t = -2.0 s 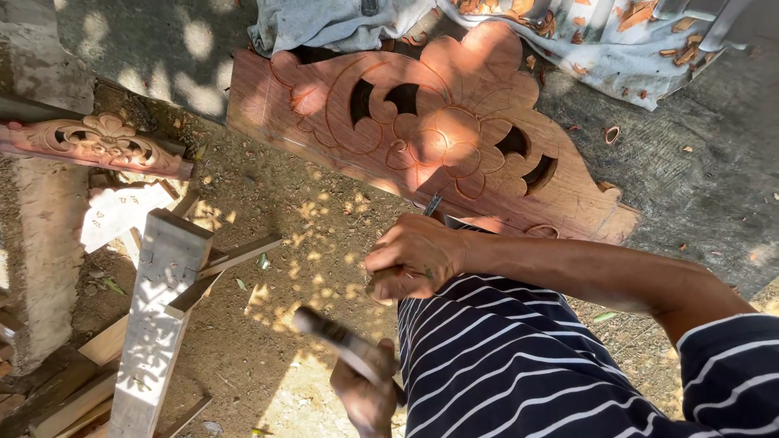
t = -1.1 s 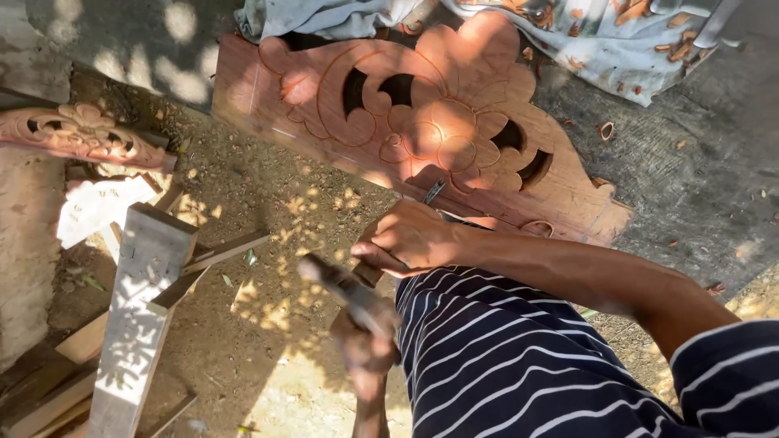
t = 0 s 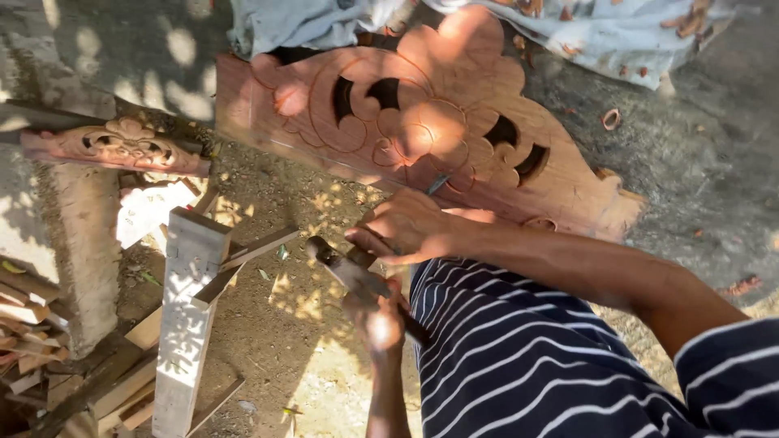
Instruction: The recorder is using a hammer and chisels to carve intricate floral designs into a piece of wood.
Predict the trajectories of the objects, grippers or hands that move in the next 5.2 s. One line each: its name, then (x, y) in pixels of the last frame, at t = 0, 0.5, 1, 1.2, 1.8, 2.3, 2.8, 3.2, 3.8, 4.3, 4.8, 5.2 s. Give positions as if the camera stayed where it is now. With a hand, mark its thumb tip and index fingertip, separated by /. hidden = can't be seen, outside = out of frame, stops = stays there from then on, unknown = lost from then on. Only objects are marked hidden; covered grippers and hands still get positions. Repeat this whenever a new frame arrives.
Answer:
claw hammer with dark wooden handle: (363, 285) (301, 292) (483, 109) (702, 89) outside (723, 37) (550, 105) (434, 298) (511, 348) (515, 399) (554, 298) (617, 397)
carving chisel with wooden handle: (392, 226) (405, 287) outside outside outside (702, 238) (699, 245) (660, 246) (590, 208) (574, 208) (578, 212) (585, 206)
left hand: (385, 292)/(379, 286) (342, 283)/(342, 279) (484, 165)/(470, 156) (658, 131)/(718, 62) outside (700, 113)/(744, 25) (568, 171)/(566, 122) (505, 288)/(479, 277) (546, 344)/(533, 355) (547, 341)/(535, 353) (575, 294)/(554, 303) (615, 306)/(602, 321)
right hand: (354, 239)/(372, 241) (390, 293)/(407, 281) outside outside outside (679, 215)/(693, 166) (685, 275)/(660, 218) (621, 301)/(621, 287) (554, 256)/(576, 247) (543, 238)/(565, 246) (552, 246)/(569, 239) (565, 254)/(586, 238)

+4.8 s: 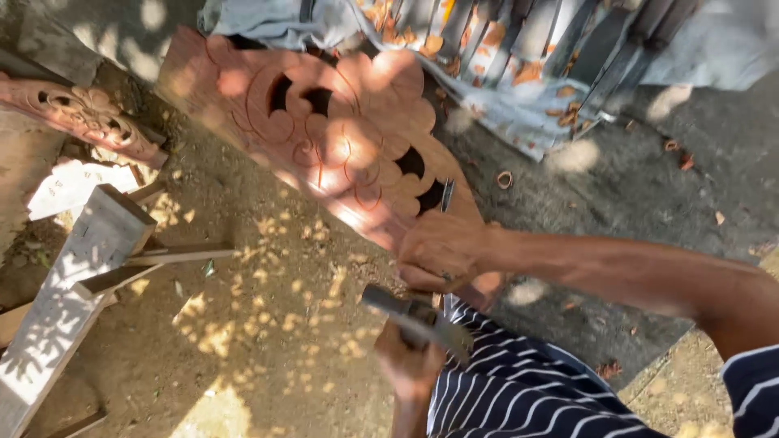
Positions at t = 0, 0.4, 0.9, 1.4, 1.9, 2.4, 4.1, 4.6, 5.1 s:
claw hammer with dark wooden handle: (417, 324) (428, 410) (455, 372) (470, 335) (470, 350) (399, 305) (303, 106) (323, 108) (362, 121)
carving chisel with wooden handle: (432, 243) (436, 238) (440, 245) (449, 242) (478, 256) (548, 321) hidden hidden hidden
left hand: (434, 323)/(418, 329) (444, 327)/(435, 341) (448, 323)/(436, 333) (455, 330)/(441, 313) (472, 340)/(449, 338) (422, 307)/(417, 304) (322, 74)/(317, 76) (347, 75)/(334, 88) (397, 101)/(381, 105)
right hand: (404, 267)/(426, 267) (411, 275)/(436, 267) (434, 290)/(449, 272) (437, 284)/(452, 268) (463, 298)/(485, 286) (522, 325)/(539, 330) (637, 229)/(637, 222) unknown

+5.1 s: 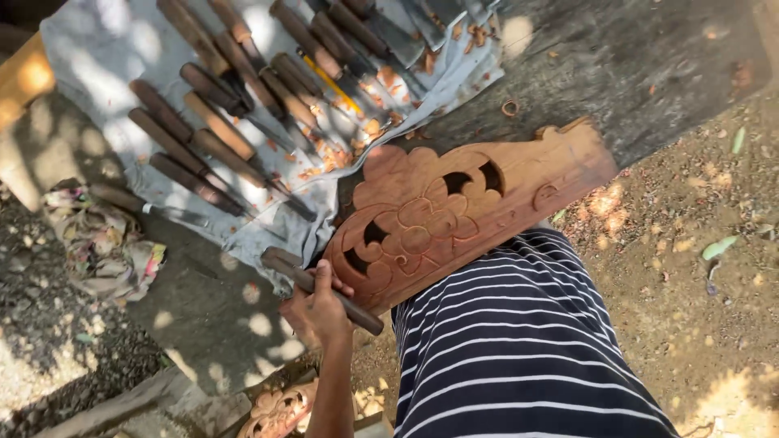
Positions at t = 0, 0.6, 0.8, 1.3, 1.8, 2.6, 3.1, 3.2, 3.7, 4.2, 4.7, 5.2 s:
claw hammer with dark wooden handle: (319, 290) (459, 160) (560, 102) (712, 84) (721, 92) (630, 132) (652, 92) (622, 122) (582, 83) (538, 75) (500, 126) (467, 134)
carving chisel with wooden handle: hidden (585, 140) (595, 139) hidden hidden (576, 146) (549, 156) (544, 154) (514, 141) hidden hidden hidden
left hand: (320, 262)/(319, 270) (472, 183)/(461, 147) (560, 134)/(555, 90) (673, 122)/(694, 54) (658, 133)/(736, 64) (636, 148)/(705, 91) (620, 120)/(696, 59) (600, 123)/(682, 65) (540, 117)/(616, 39) (491, 126)/(557, 50) (462, 147)/(495, 69) (425, 158)/(424, 92)

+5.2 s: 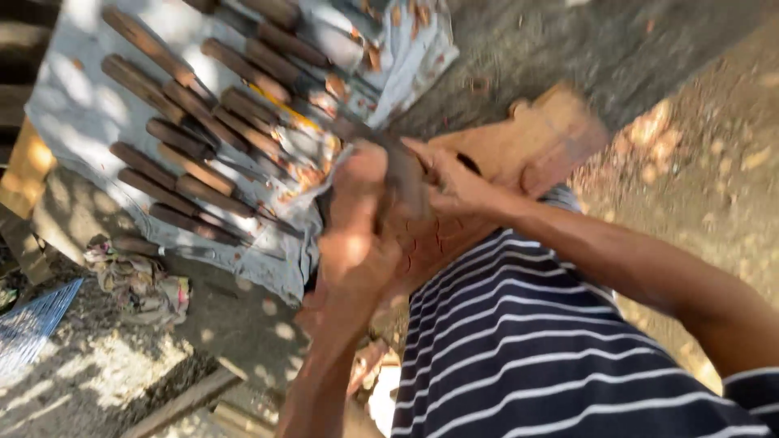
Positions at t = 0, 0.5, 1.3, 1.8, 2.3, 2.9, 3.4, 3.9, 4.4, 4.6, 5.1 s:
claw hammer with dark wooden handle: (387, 173) (310, 223) (336, 248) (271, 311) (254, 330) (215, 298) (287, 206) (201, 213) (321, 185) (226, 196) (314, 174)
carving chisel with wooden handle: hidden (400, 184) (401, 218) (382, 120) (318, 184) (326, 181) (330, 174) (334, 169) (351, 166) (358, 166) (366, 161)
left hand: (353, 205)/(326, 147) (354, 235)/(322, 204) (349, 268)/(306, 227) (308, 307)/(261, 292) (291, 313)/(236, 304) (267, 277)/(173, 280) (288, 230)/(214, 201) (266, 228)/(197, 185) (321, 227)/(289, 165) (271, 215)/(216, 177) (310, 215)/(282, 150)
right hand: (406, 191)/(388, 161) (402, 211)/(381, 188) (402, 249)/(378, 229) (362, 133)/(353, 118) (304, 215)/(318, 199) (315, 211)/(324, 198) (329, 211)/(322, 198) (329, 198)/(341, 186) (344, 185)/(345, 174) (340, 180)/(356, 173) (352, 179)/(353, 163)

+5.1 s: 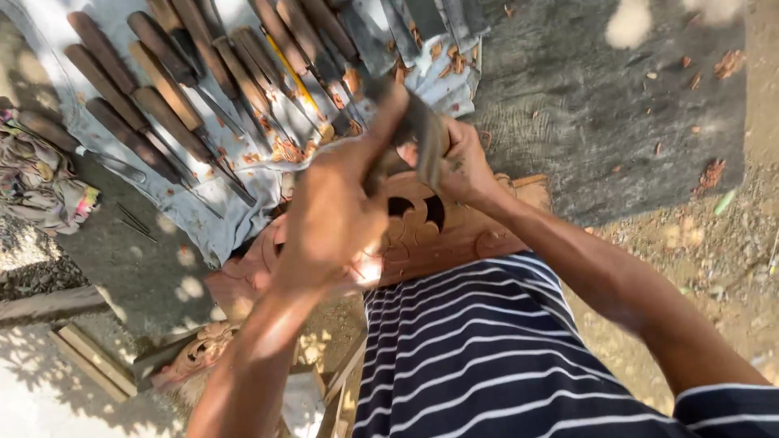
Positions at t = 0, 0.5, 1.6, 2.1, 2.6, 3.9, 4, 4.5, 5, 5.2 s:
claw hammer with dark wooden handle: (402, 131) (425, 106) (501, 127) (548, 96) (575, 102) (299, 211) (318, 212) (361, 167) (397, 196) (368, 207)
carving chisel with wooden handle: (430, 141) (441, 141) (497, 148) (507, 143) (526, 142) (426, 208) (438, 195) (470, 181) (450, 198) (449, 200)
left hand: (368, 172)/(386, 88) (392, 150)/(397, 65) (459, 165)/(519, 76) (503, 147)/(557, 88) (528, 156)/(595, 68) (334, 235)/(311, 185) (353, 238)/(327, 180) (387, 207)/(382, 168) (389, 233)/(387, 159) (369, 203)/(317, 168)
right hand: (406, 153)/(412, 137) (417, 143)/(432, 142) (472, 143)/(466, 141) (481, 122)/(500, 104) (497, 153)/(518, 146) (383, 213)/(389, 181) (402, 191)/(412, 157) (443, 179)/(469, 141) (430, 198)/(443, 161) (424, 200)/(437, 168)

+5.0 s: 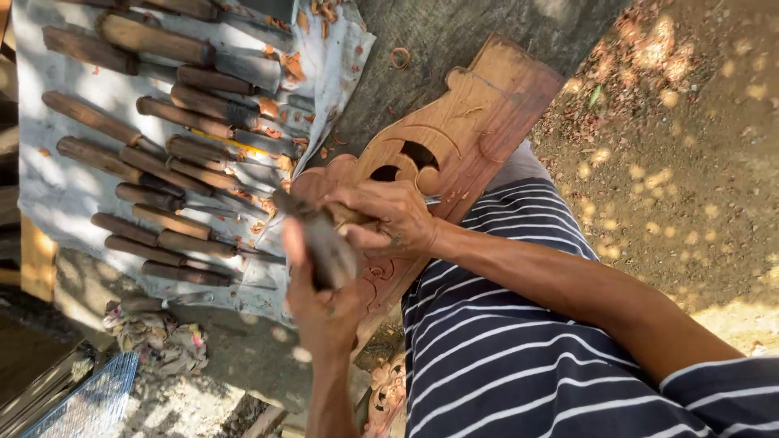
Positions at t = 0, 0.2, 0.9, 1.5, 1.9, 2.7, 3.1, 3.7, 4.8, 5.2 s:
claw hammer with dark wooden handle: (323, 246) (317, 265) (305, 318) (302, 370) (344, 354) (372, 340) (369, 382) (398, 367) (422, 315) (422, 359)
carving chisel with wooden handle: (365, 213) (370, 213) (375, 232) (381, 248) (381, 250) (388, 258) (386, 257) (386, 262) (387, 260) (382, 248)
left hand: (343, 275)/(287, 230) (310, 265)/(255, 269) (330, 308)/(297, 301) (352, 317)/(321, 322) (351, 344)/(324, 356) (377, 330)/(374, 317) (387, 348)/(375, 364) (413, 338)/(395, 336) (441, 324)/(422, 328) (432, 324)/(415, 335)
right hand: (349, 227)/(332, 192) (348, 230)/(338, 198) (356, 255)/(336, 232) (362, 279)/(338, 257) (367, 286)/(351, 269) (366, 291)/(376, 282) (362, 294)/(382, 288) (363, 299)/(385, 290) (376, 302)/(398, 287) (375, 295)/(397, 283)

